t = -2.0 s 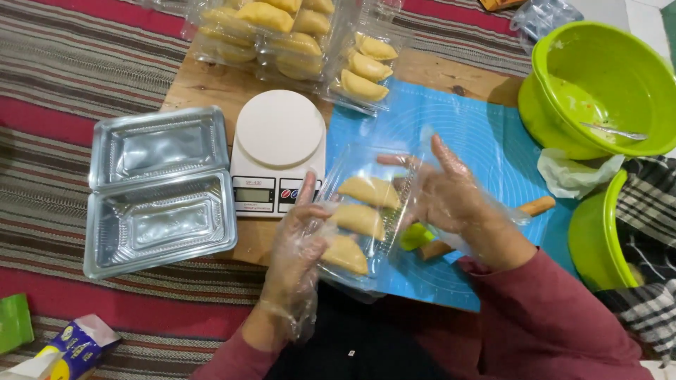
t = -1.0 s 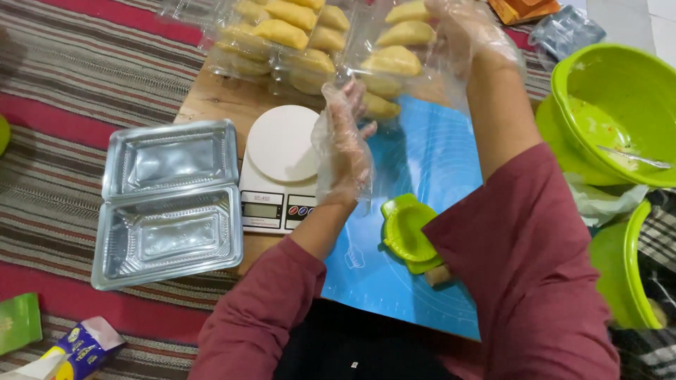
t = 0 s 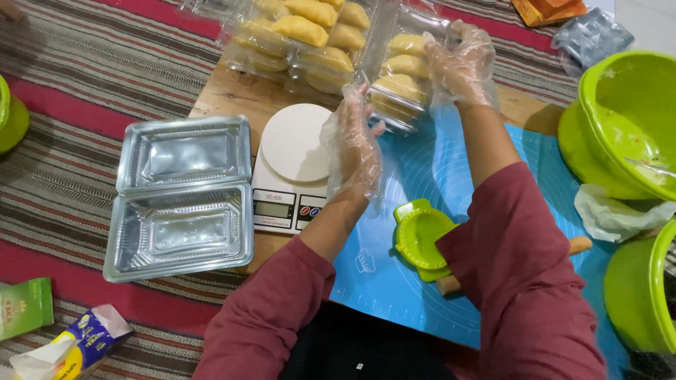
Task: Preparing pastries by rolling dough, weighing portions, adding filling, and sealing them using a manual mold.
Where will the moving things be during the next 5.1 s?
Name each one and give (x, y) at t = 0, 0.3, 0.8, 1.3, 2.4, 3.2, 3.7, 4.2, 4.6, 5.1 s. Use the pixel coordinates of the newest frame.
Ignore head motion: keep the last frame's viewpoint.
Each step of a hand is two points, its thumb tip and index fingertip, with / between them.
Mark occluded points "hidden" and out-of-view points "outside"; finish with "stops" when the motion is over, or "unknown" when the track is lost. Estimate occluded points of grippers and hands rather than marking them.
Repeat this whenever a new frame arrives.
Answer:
clear plastic box of three pastries: (407, 65) (423, 76) (433, 103) (413, 98) (413, 85) (402, 68) (400, 62) (405, 66) stops
green pastry mold: (425, 239) (425, 239) (425, 239) (425, 239) (425, 239) (425, 239) (425, 239) (425, 239) (425, 239) (416, 199)
wooden rolling pin: (449, 284) (449, 284) (449, 284) (449, 284) (449, 284) (449, 284) (449, 284) (449, 284) (449, 284) (513, 234)
left hand: (352, 95)/(364, 84) (372, 97)/(383, 86) (433, 123)/(434, 126) (418, 114)/(441, 112) (370, 126)/(380, 105) (378, 103)/(401, 77) (387, 102)/(397, 84) (361, 86)/(356, 76) (443, 217)/(449, 191) (405, 167)/(409, 164)
right hand: (431, 44)/(454, 27) (446, 55)/(457, 37) (417, 79)/(410, 58) (414, 68)/(451, 5) (404, 79)/(449, 36) (417, 41)/(436, 19) (421, 24)/(425, 23) (549, 46)/(538, 41) (498, 292)/(498, 258) (482, 240)/(480, 221)

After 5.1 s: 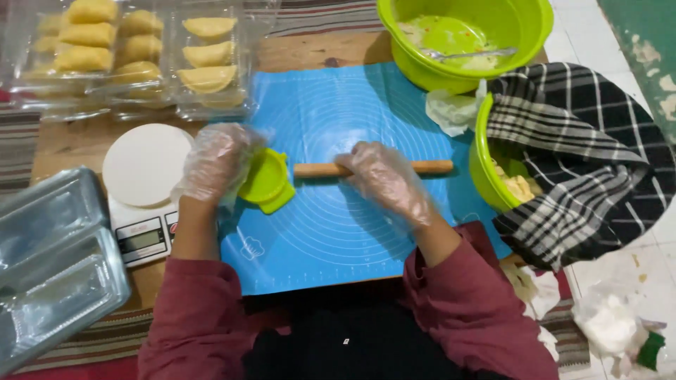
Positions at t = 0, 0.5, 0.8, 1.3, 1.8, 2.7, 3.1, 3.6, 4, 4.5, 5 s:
green pastry mold: (264, 176) (226, 176) stops
wooden rolling pin: (374, 169) (349, 156) (326, 101) (273, 105) (242, 125) (272, 108) (278, 105) (287, 103) (318, 119) (347, 134) (361, 170)
crumpled white tissue: (452, 111) (445, 109) (434, 122) (379, 117) (328, 149) (302, 153) (333, 251) (403, 92) (472, 268) (368, 219) (405, 135)
left hand: (254, 151)/(257, 146) (333, 166)/(327, 148) (306, 144)/(303, 116) (260, 122)/(267, 100) (223, 118)/(248, 115) (255, 122)/(270, 111) (263, 125)/(277, 119) (271, 128)/(280, 124) (297, 136)/(309, 137) (320, 150)/(333, 158) (342, 183)/(343, 184)
right hand: (350, 185)/(341, 170) (444, 109)/(455, 104) (431, 129)/(435, 117) (366, 137)/(361, 133) (337, 165)/(327, 152) (298, 163)/(305, 177) (352, 238)/(340, 226) (416, 119)/(427, 112) (491, 281)/(494, 292) (348, 211)/(344, 202) (378, 134)/(384, 121)

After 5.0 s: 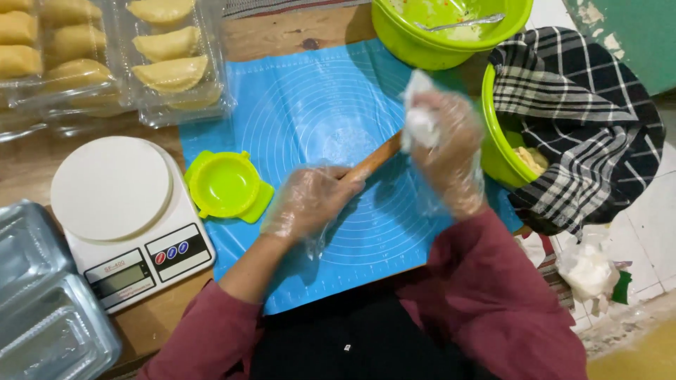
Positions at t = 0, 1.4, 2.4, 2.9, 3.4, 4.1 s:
wooden rolling pin: (378, 158) (292, 91) (315, 125) (313, 137) (309, 139) (321, 130)
crumpled white tissue: (420, 114) (350, 220) (436, 102) (445, 102) stops
black and white checked cloth: (579, 127) (579, 127) (579, 127) (570, 121) (609, 130) (607, 116)
left hand: (364, 176)/(358, 176) (292, 142)/(280, 118) (300, 150)/(300, 143) (320, 167)/(295, 162) (333, 180)/(302, 165) (353, 149)/(336, 113)
right hand: (402, 116)/(406, 101) (364, 242)/(349, 229) (442, 155)/(444, 119) (566, 199)/(561, 179) unknown

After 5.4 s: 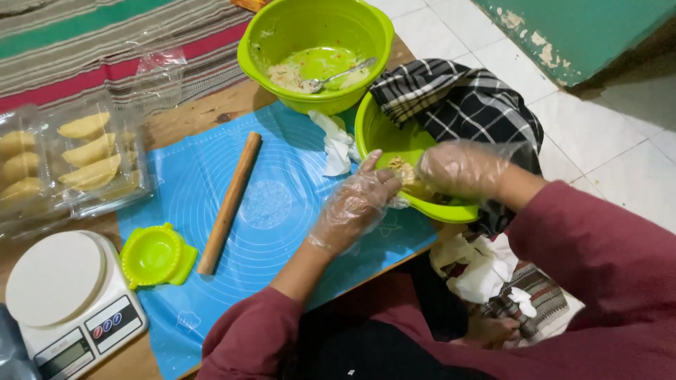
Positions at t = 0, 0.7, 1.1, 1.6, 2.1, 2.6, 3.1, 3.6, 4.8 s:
large lump of yellow dough: (414, 177) (402, 160) (396, 155) (405, 157) (414, 156) (425, 155) (435, 163) (445, 169) (450, 168)
left hand: (386, 199)/(400, 187) (394, 195)/(404, 183) (391, 197)/(400, 184) (391, 190)/(401, 184) (402, 190)/(409, 182) (427, 181)/(412, 112) (434, 164)/(415, 166) (435, 163)/(418, 166) (465, 158)/(435, 164)
right hand: (426, 186)/(430, 176) (423, 175)/(429, 167) (407, 180)/(415, 174) (402, 156)/(408, 153) (386, 157)/(390, 157) (426, 153)/(403, 125) (441, 135)/(430, 125) (471, 113)/(464, 94) (525, 75)/(522, 60)

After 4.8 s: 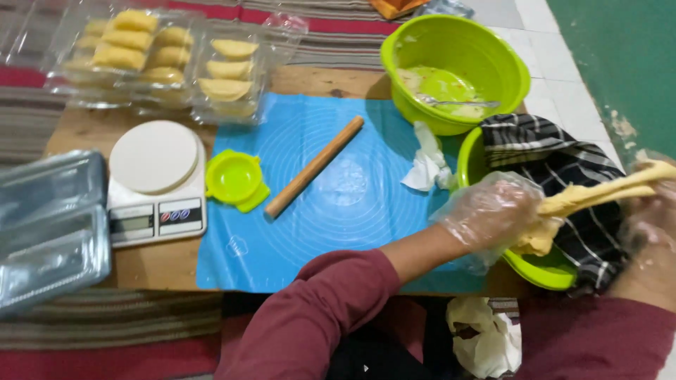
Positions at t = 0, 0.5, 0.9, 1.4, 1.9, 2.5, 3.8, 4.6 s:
large lump of yellow dough: (539, 227) (503, 220) (478, 215) stops
small piece of yellow dough: (650, 177) (527, 189) (408, 201) (224, 219) (150, 189) (148, 166) (97, 167) (114, 163)

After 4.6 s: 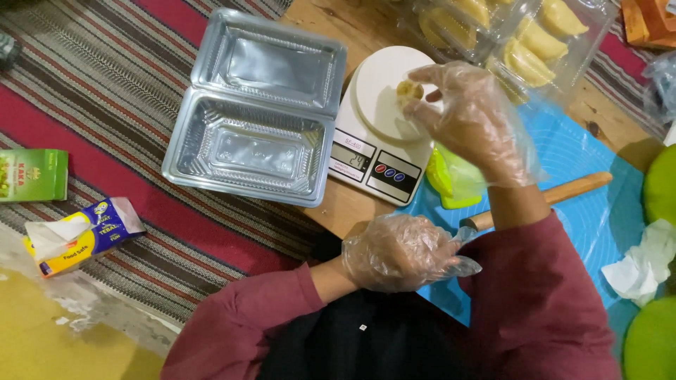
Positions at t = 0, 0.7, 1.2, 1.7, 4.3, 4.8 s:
small piece of yellow dough: (409, 93) (554, 244) (652, 352) outside (383, 87) (374, 67)
left hand: (444, 268)/(460, 248) (542, 230)/(561, 231) (671, 372)/(644, 364) outside (405, 65)/(396, 38) (367, 62)/(359, 59)
right hand: (407, 97)/(411, 75) (566, 258)/(572, 251) outside outside unknown

